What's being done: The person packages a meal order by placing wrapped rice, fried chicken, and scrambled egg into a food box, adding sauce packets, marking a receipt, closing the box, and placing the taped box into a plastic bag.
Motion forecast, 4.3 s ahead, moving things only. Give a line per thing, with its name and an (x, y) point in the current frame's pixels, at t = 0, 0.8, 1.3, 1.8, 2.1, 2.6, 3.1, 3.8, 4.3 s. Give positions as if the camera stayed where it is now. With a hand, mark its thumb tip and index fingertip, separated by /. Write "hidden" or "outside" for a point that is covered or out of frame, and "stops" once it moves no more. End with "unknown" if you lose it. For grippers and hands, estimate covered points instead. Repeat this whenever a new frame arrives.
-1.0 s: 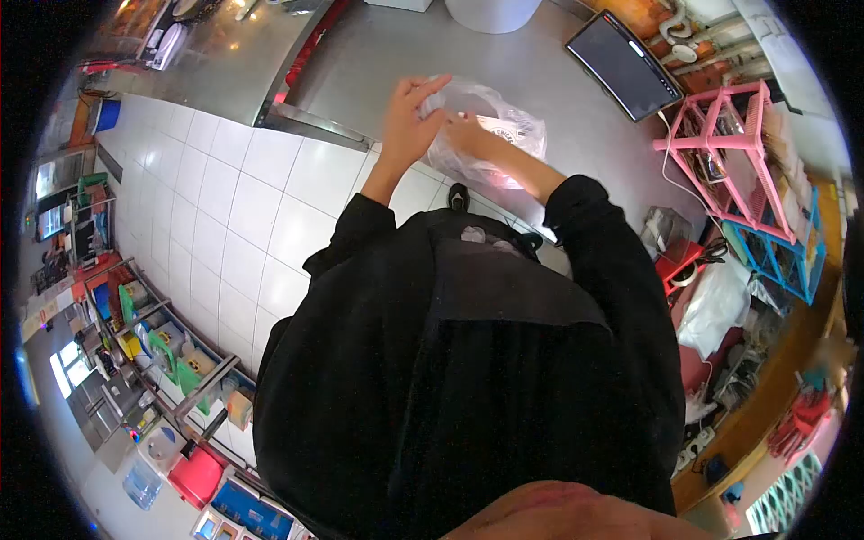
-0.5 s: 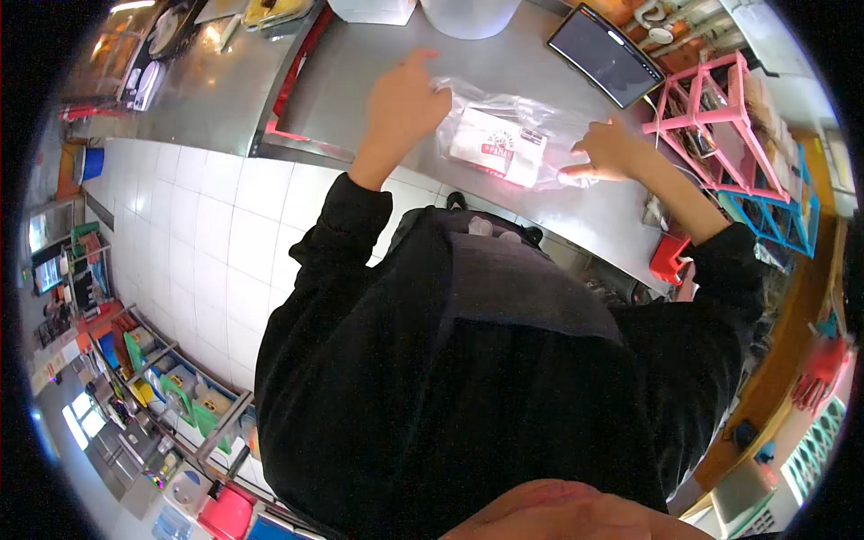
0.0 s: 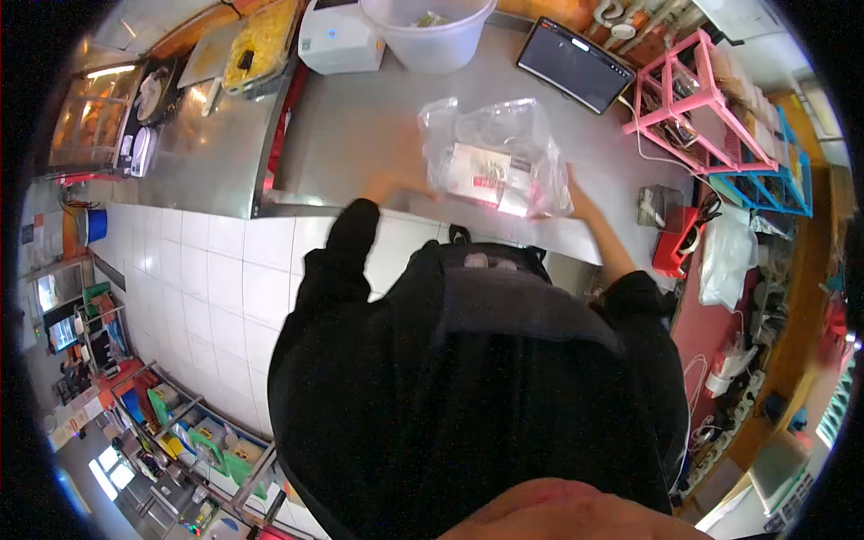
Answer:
clear plastic bag: (494, 151) (485, 186) (496, 208) (618, 182) (638, 202) (624, 179) (598, 206) (570, 207) (554, 204)
red and white food box: (491, 177) (507, 206) (540, 207) (618, 211) (664, 230) (635, 202) (607, 212) (584, 198) (566, 190)
left hand: (429, 180)/(419, 128) (501, 193)/(503, 178) (492, 174)/(497, 173) (636, 164)/(637, 169) (651, 160)/(649, 159) (644, 168)/(639, 162) (613, 197)/(609, 191) (574, 199)/(574, 193) (562, 196)/(572, 186)
right hand: (536, 214)/(543, 158) (493, 176)/(489, 163) (576, 180)/(529, 183) (613, 259)/(672, 225) (694, 261)/(660, 212) (657, 207)/(657, 199) (646, 209)/(647, 207) (691, 213)/(692, 212) (572, 208)/(574, 198)

